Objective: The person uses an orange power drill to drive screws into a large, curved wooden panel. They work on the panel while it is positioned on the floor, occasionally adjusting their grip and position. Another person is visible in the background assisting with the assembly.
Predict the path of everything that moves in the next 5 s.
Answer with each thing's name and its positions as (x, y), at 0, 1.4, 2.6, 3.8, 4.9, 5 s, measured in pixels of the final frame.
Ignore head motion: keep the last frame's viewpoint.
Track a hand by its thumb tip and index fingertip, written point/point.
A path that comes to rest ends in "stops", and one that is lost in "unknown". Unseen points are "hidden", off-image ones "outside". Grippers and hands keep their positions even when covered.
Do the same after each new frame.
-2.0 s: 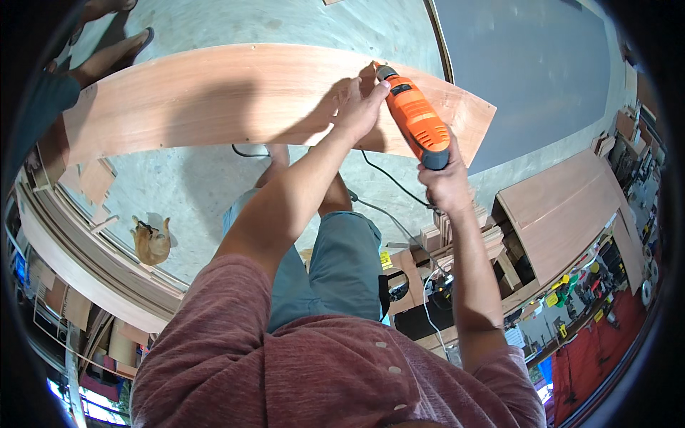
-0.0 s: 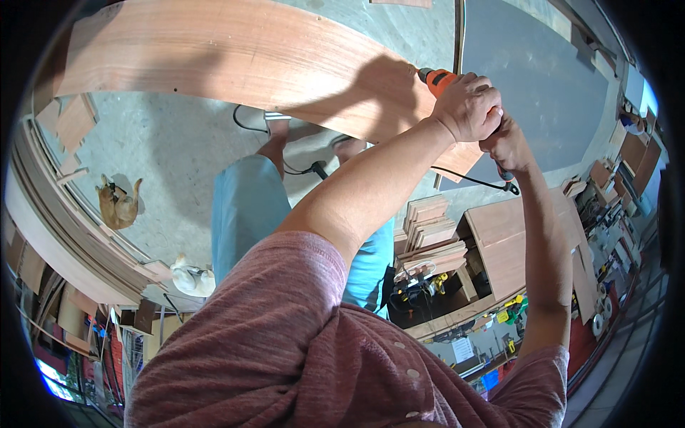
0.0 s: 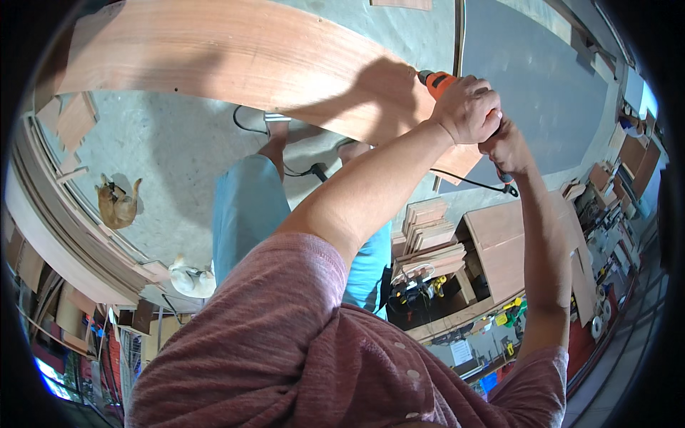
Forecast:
orange power drill: (447, 90) (496, 212) (453, 175) (453, 173) (505, 153) (505, 152)
left hand: (497, 111)/(492, 110) (382, 95)/(357, 74) (456, 153)/(452, 147) (455, 150)/(450, 146) (535, 179)/(530, 171) (535, 178)/(531, 170)
right hand: (485, 145)/(481, 124) (483, 241)/(483, 217) (436, 204)/(457, 188) (438, 201)/(458, 184) (510, 194)/(511, 178) (511, 193)/(511, 177)

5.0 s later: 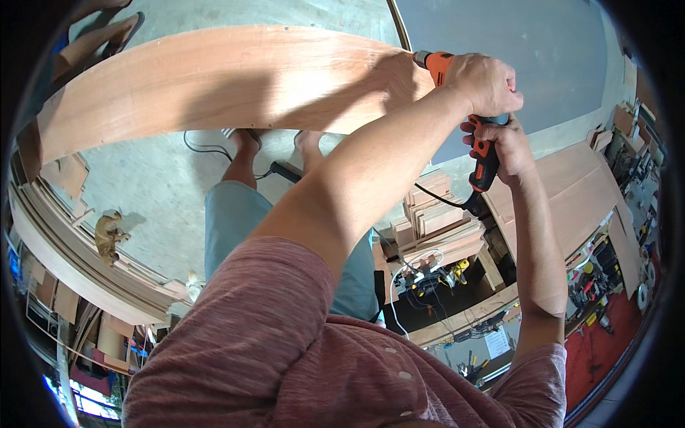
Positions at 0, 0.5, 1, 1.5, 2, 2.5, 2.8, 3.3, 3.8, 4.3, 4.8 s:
orange power drill: (449, 73) (444, 66) (443, 66) (442, 67) (438, 65) (437, 66) (435, 66) (434, 65) (500, 118) (528, 233) (486, 246)
left hand: (514, 99)/(505, 91) (510, 88)/(504, 80) (509, 93)/(503, 88) (506, 97)/(500, 91) (502, 93)/(497, 87) (500, 93)/(495, 88) (500, 94)/(495, 87) (498, 95)/(493, 88) (347, 94)/(319, 54) (433, 120)/(457, 98) outside
right hand: (479, 132)/(478, 109) (480, 126)/(477, 103) (476, 130)/(475, 107) (470, 131)/(470, 107) (467, 126)/(466, 105) (466, 127)/(465, 106) (465, 125)/(465, 105) (467, 128)/(465, 104) (512, 182)/(511, 145) (507, 275)/(508, 246) (467, 283)/(468, 253)

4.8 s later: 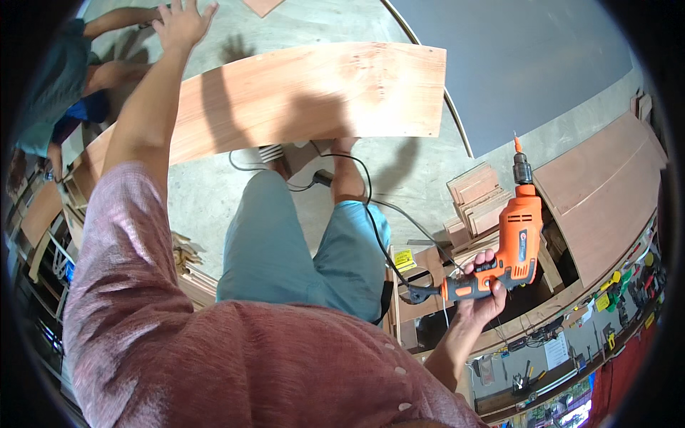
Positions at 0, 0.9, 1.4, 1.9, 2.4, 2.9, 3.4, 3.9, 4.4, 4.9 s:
orange power drill: (519, 241) (454, 333) (511, 387) (468, 298) (409, 285) (313, 328) (298, 321) (333, 292) (393, 237) (411, 230)
left hand: (219, 6)/outside (459, 360)/(451, 298) (515, 365)/(523, 314) (196, 275)/(186, 266) (206, 297)/(210, 290) (126, 231)/(129, 231) (135, 224)/(137, 215) (171, 262)/(164, 248) (234, 275)/(221, 258) (264, 206)/(269, 186)
right hand: (496, 285)/(499, 250) (394, 353)/(401, 317) (433, 423)/(443, 394) (464, 308)/(460, 300) (392, 302)/(405, 292) (301, 336)/(320, 328) (283, 327)/(297, 321) (314, 298)/(330, 289) (368, 244)/(383, 241) (393, 229)/(407, 235)

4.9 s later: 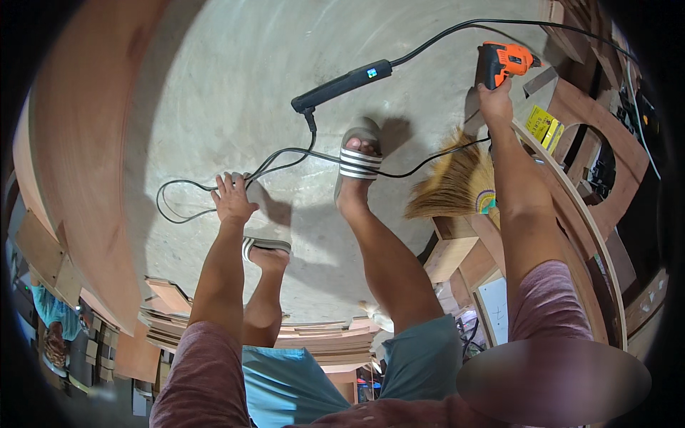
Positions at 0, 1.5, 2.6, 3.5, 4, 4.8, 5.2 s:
black power strip: (342, 86) (362, 81) (316, 83) (233, 228) (233, 228) hidden hidden
left hand: (254, 208)/(238, 175) (332, 129)/(310, 104) (369, 113)/(343, 93) (224, 382)/(224, 374) (237, 382)/(243, 373) (103, 326)/(111, 319) (62, 265)/(75, 263)
right hand: (480, 85)/(509, 80) (485, 114)/(489, 95) (380, 100)/(387, 91) (360, 375)/(372, 341) (232, 350)/(237, 314) (33, 183)/(44, 148) (29, 199)/(36, 173)

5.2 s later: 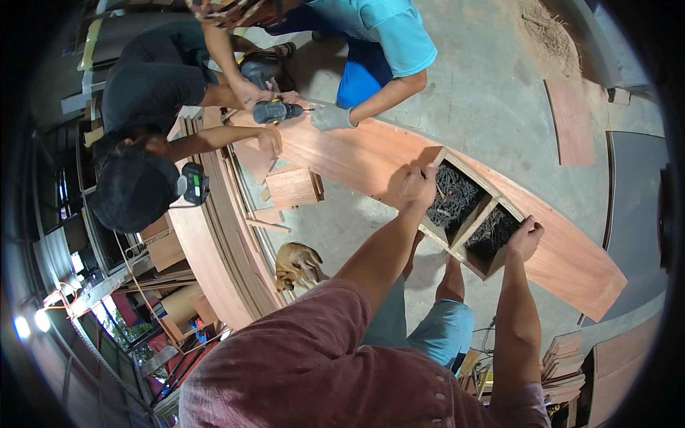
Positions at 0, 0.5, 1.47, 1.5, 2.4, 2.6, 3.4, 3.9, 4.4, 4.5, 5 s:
left hand: (431, 164)/(418, 169) (433, 173)/(424, 177) (431, 171)/(422, 174) (431, 171)/(422, 175) (428, 166)/(420, 172) (430, 167)/(421, 173) (432, 169)/(423, 174) (430, 169)/(422, 174) (429, 168)/(422, 174) (430, 166)/(423, 172) (369, 252)/(356, 240)
right hand: (532, 216)/(536, 223) (535, 221)/(533, 231) (533, 220)/(534, 228) (533, 220)/(534, 228) (533, 218)/(535, 228) (533, 218)/(534, 228) (533, 219)/(534, 229) (533, 219)/(534, 229) (533, 217)/(534, 227) (534, 216)/(535, 226) (527, 258)/(539, 252)

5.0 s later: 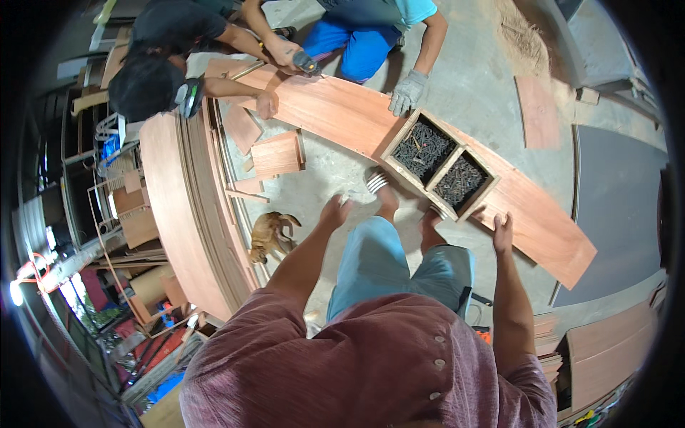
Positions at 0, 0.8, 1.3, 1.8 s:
left hand: (350, 203)/(337, 195) (304, 263)/(304, 256) (299, 300)/(297, 301) (320, 273)/(318, 268)
right hand: (495, 214)/(505, 212) (466, 314)/(474, 308) (456, 342)/(466, 336) (441, 365)/(444, 361)

